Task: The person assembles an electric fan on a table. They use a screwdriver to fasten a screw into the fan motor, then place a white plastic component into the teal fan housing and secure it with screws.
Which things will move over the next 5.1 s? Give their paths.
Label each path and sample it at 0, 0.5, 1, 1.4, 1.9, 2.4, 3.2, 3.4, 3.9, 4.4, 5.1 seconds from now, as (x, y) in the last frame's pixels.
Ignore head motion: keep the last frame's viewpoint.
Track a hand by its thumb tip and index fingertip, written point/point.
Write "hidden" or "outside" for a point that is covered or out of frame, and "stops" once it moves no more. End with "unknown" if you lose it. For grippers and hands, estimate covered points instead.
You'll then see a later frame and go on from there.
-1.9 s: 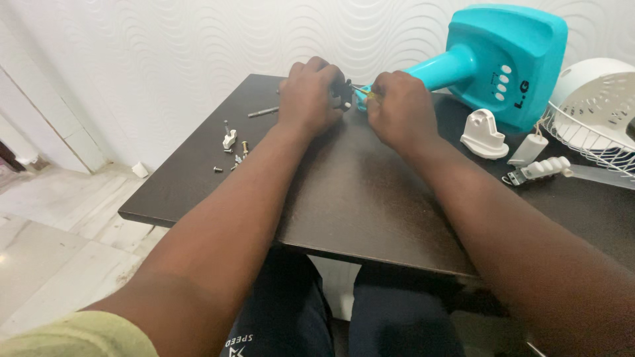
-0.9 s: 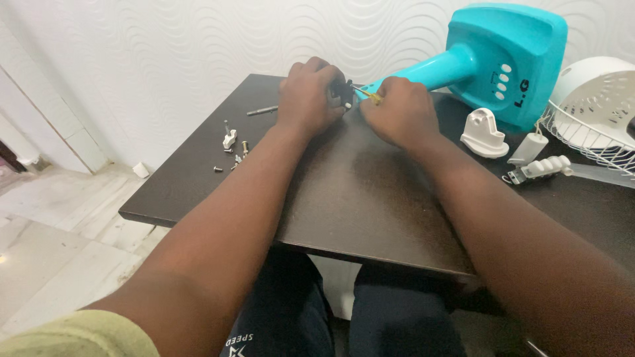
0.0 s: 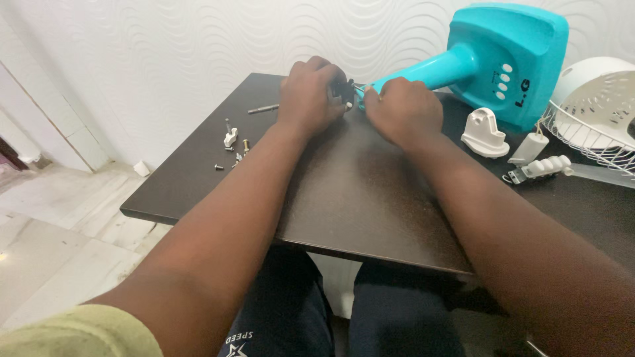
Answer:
grey metal fan motor: (331, 93) (332, 93) (331, 92) (330, 91) (336, 94) (338, 98) (333, 96) (333, 96) (323, 90) (301, 79) (282, 85)
yellow screwdriver: (362, 90) (374, 93) (365, 90) (367, 87) (381, 85) (380, 87) (383, 84) (381, 83) (382, 75) (388, 80) (371, 110)
left hand: (345, 105)/(340, 83) (346, 107)/(342, 81) (346, 104)/(342, 82) (343, 105)/(340, 82) (351, 111)/(348, 65) (354, 117)/(352, 77) (352, 121)/(342, 70) (347, 119)/(343, 69) (331, 108)/(327, 65) (320, 92)/(291, 51) (323, 87)/(329, 59)
right hand: (369, 93)/(386, 106) (369, 96)/(385, 90) (370, 85)/(385, 106) (375, 84)/(384, 108) (360, 101)/(365, 89) (362, 105)/(369, 92) (364, 101)/(373, 96) (367, 98)/(373, 98) (375, 89)/(378, 97) (379, 92)/(381, 101) (373, 123)/(378, 114)

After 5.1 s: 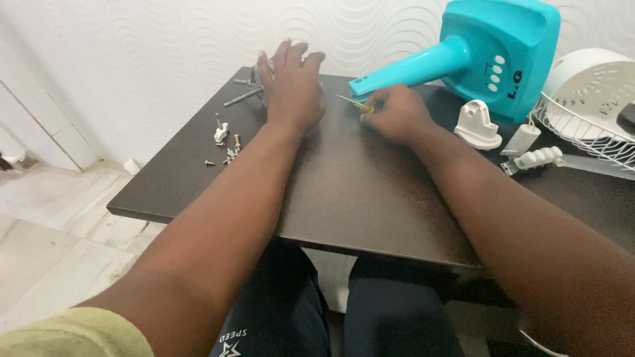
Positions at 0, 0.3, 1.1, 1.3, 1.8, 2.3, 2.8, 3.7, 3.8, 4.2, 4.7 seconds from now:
yellow screwdriver: (362, 106) (362, 108) (377, 124) stops
teal fan base housing: (482, 58) (482, 58) (483, 59) (481, 60) (485, 52) (486, 55) (486, 53) (460, 42) (457, 40) (451, 46) (446, 53)
left hand: (314, 84)/(320, 56) (331, 93)/(349, 79) (367, 88)/(346, 77) (367, 90)/(347, 77) (371, 95)/(350, 80) (366, 100)/(348, 80) (359, 100)/(345, 79) (356, 96)/(341, 74) (357, 96)/(343, 75) (354, 37)/(357, 46) (323, 14)/(364, 39)
right hand: (365, 120)/(370, 111) (367, 114)/(371, 109) (379, 98)/(384, 102) (392, 89)/(398, 95) (409, 84)/(411, 92) (419, 75)/(423, 80) (423, 67)/(438, 77) (417, 59)/(440, 49) (415, 58)/(434, 48) (403, 57)/(411, 56) (393, 67)/(402, 52)

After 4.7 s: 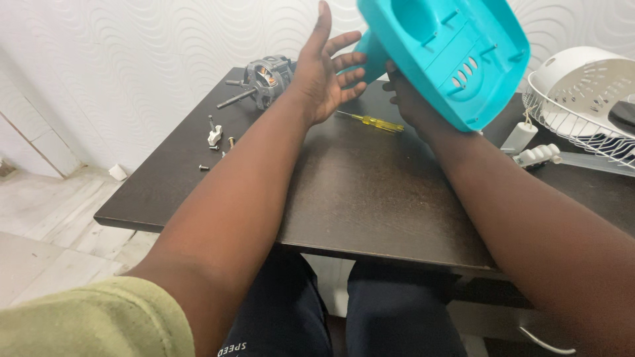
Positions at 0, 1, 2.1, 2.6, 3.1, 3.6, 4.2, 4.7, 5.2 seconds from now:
yellow screwdriver: (375, 122) (375, 122) hidden hidden hidden hidden (495, 76) (461, 69) (382, 119)
teal fan base housing: (442, 50) (415, 50) (395, 78) (394, 73) (394, 71) (391, 71) (389, 69) (387, 61) (392, 61)
left hand: (321, 10)/(360, 36) (293, 8)/(357, 38) (340, 64)/(339, 60) (341, 64)/(333, 56) (341, 64)/(328, 56) (339, 65)/(326, 62) (337, 65)/(324, 62) (335, 71)/(323, 57) (338, 77)/(328, 56)
right hand: (390, 64)/(398, 48) (400, 67)/(395, 63) (428, 54)/(409, 60) (448, 62)/(432, 64) (475, 67)/(441, 64) (493, 56)/(454, 91) (482, 62)/(482, 64) (447, 69)/(459, 64) (380, 118)/(386, 109)

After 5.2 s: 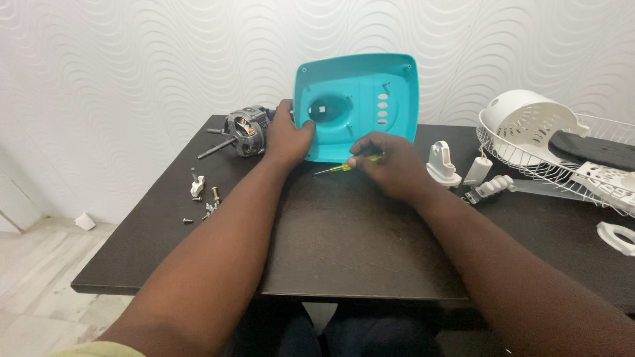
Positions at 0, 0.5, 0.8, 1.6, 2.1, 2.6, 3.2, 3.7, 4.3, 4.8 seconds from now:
white cylindrical capacitor: (478, 171) (478, 171) (478, 171) (478, 171) (478, 171) hidden hidden (388, 151) (362, 155) (344, 150)
white plastic neck bracket: (443, 166) (443, 166) (459, 179) (427, 159) stops
left hand: (309, 123)/(298, 104) (311, 123)/(299, 104) (311, 122)/(298, 103) (310, 124)/(301, 106) (311, 121)/(298, 103) (312, 121)/(298, 104) (312, 120)/(298, 103) (314, 115)/(298, 105) (312, 118)/(298, 106) (308, 119)/(293, 72)
right hand: (350, 161)/(355, 152) (355, 153)/(364, 155) (394, 128)/(403, 130) (356, 159)/(356, 146) (357, 153)/(359, 149) (459, 130)/(461, 119) (480, 123)/(469, 109) (403, 120)/(387, 107) (375, 135)/(371, 125) (349, 156)/(351, 140)

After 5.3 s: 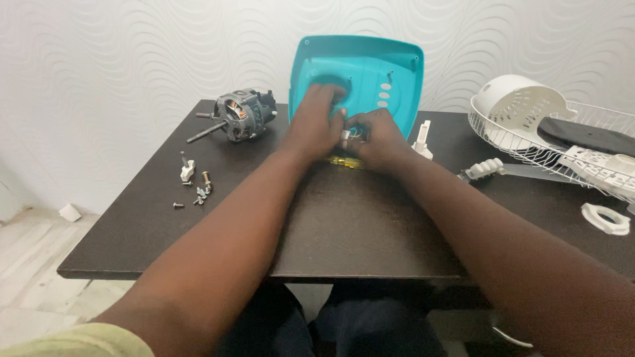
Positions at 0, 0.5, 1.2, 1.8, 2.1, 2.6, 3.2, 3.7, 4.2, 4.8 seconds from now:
white cylindrical capacitor: (346, 137) (349, 126) (349, 124) (351, 122) (352, 121) (350, 126) stops
left hand: (341, 110)/(341, 93) (346, 118)/(340, 104) stops
right hand: (345, 146)/(346, 129) (355, 119)/(348, 116) (345, 130)/(346, 116) (347, 129)/(350, 116) (346, 128)/(351, 119) (346, 134)/(350, 119) (347, 133)/(353, 120) (348, 133)/(355, 115) (347, 133)/(352, 115) (343, 139)/(351, 120)

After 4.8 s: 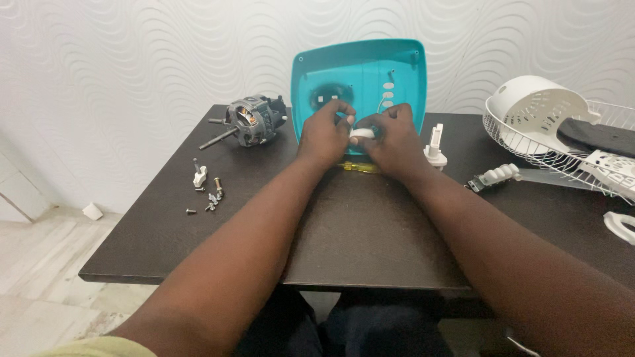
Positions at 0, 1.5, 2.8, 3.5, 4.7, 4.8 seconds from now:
left hand: (351, 120)/(350, 113) (349, 118)/(348, 113) (348, 122)/(348, 113) (346, 120)/(344, 112) (325, 153)/(321, 144) (311, 161)/(307, 156)

